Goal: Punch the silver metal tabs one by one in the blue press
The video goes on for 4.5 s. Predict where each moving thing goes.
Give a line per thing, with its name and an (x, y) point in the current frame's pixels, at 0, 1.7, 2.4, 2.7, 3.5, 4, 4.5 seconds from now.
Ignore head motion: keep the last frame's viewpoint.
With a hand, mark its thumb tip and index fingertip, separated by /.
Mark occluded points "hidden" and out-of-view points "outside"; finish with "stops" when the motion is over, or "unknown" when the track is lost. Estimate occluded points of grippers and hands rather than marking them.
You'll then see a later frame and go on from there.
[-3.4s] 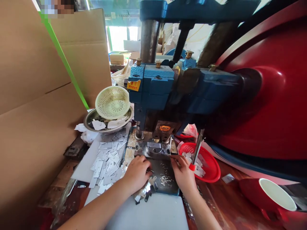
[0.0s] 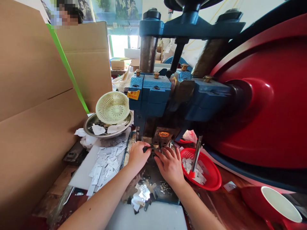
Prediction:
white rectangular plate with holes: hidden hidden hidden hidden (128, 186) (129, 179) (143, 163)
left hand: (149, 148)/(150, 146) (132, 182)/(132, 180) (111, 205)/(118, 191) (123, 190)/(123, 190) (120, 188)/(125, 184) (127, 180)/(128, 175) (138, 166)/(138, 162)
right hand: (156, 157)/(154, 151) (184, 157)/(184, 157) (160, 182)/(157, 181) (159, 185)/(156, 184) (166, 182)/(163, 182) (161, 170)/(158, 172) (154, 157)/(153, 150)

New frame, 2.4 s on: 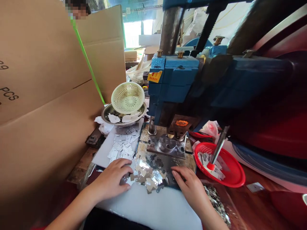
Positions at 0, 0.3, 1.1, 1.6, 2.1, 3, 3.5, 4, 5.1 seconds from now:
white rectangular plate with holes: hidden hidden (142, 170) (143, 164) (157, 151) (169, 140) (168, 141) (168, 141) hidden
silver metal tab: hidden hidden hidden hidden hidden hidden hidden (154, 165) (168, 140)
left hand: (127, 183)/(133, 173) (138, 173)/(137, 173) (135, 170)/(139, 168) (142, 164)/(142, 161) (152, 153)/(152, 150) (165, 139)/(170, 134) (152, 169)/(154, 164) (151, 165)/(155, 163) (165, 138)/(166, 137)
right hand: (174, 171)/(171, 169) (173, 172)/(169, 172) (180, 171)/(176, 171) (175, 159)/(172, 162) (169, 146)/(167, 140) (172, 139)/(169, 135) (186, 154)/(182, 152) (184, 158)/(181, 156) (172, 146)/(170, 140)

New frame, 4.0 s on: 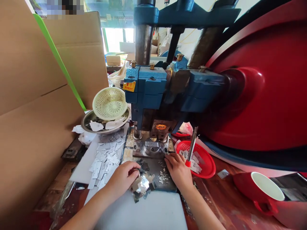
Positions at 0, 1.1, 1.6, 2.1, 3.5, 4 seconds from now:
silver metal tab: (140, 171) (152, 143) (151, 143) hidden hidden hidden
left hand: (137, 172)/(140, 169) (149, 141)/(150, 141) (148, 142)/(150, 140) (129, 160)/(131, 162) (142, 168)/(142, 164) (123, 163)/(125, 162)
right hand: (167, 158)/(164, 157) (155, 148)/(153, 143) (152, 148)/(151, 143) (188, 161)/(178, 153) (160, 168)/(157, 169) (157, 148)/(155, 150)

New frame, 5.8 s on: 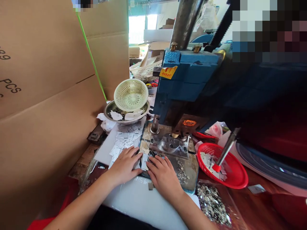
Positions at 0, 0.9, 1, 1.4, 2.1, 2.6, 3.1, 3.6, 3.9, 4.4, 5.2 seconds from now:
white rectangular plate with holes: (145, 162) (145, 162) (145, 162) (144, 163) (156, 158) (171, 143) (172, 139) (170, 140) (170, 140) (170, 140) hidden
left hand: (140, 170)/(144, 154) (141, 161)/(143, 163) (131, 176)/(133, 178) (118, 188)/(122, 187) (155, 162)/(157, 161) (168, 139)/(170, 140) (167, 136)/(169, 133) (151, 166)/(152, 164) (150, 165)/(150, 167) (153, 172)/(154, 175) (163, 141)/(164, 141)
right hand: (150, 170)/(145, 164) (156, 166)/(151, 163) (155, 165)/(151, 163) (142, 170)/(142, 158) (164, 154)/(159, 152) (176, 142)/(175, 142) (177, 139)/(175, 137) (193, 165)/(189, 163) (192, 175)/(189, 173) (183, 157)/(181, 156) (173, 143)/(170, 140)

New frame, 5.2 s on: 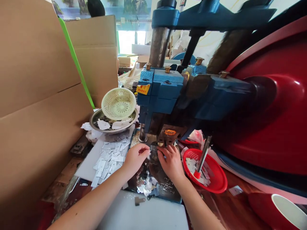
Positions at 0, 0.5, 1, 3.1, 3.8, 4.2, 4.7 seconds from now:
silver metal tab: (151, 152) (157, 147) (156, 148) hidden hidden hidden hidden
left hand: (149, 150)/(150, 150) (154, 146)/(155, 145) (153, 145)/(154, 145) (119, 159)/(122, 156) (134, 160)/(134, 158) (139, 168)/(139, 169) (120, 162)/(123, 161)
right hand: (159, 151)/(156, 148) (161, 156)/(159, 148) (159, 155)/(157, 148) (206, 174)/(187, 160) (184, 154)/(182, 156) (174, 169)/(171, 168) (168, 173)/(165, 175)

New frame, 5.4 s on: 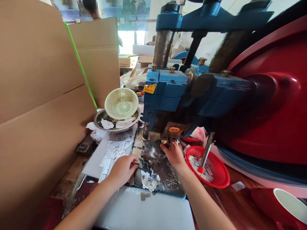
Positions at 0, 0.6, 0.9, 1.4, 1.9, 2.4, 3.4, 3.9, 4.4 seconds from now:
white rectangular plate with holes: hidden (134, 175) (134, 176) (148, 182) (154, 180) (156, 175) (155, 173) (163, 149) (163, 145)
left hand: (137, 165)/(138, 163) (131, 181)/(133, 166) (132, 180)/(133, 168) (146, 169)/(146, 163) (153, 180)/(152, 170) (152, 179)/(154, 167) (151, 164)/(152, 171) (159, 148)/(162, 148) (158, 144)/(161, 140)
right hand: (162, 144)/(162, 145) (167, 155)/(164, 155) (161, 161)/(158, 162) (152, 173)/(144, 168) (159, 173)/(153, 166) (160, 173)/(157, 163) (161, 170)/(159, 177) (168, 148)/(168, 144) (166, 145)/(165, 144)

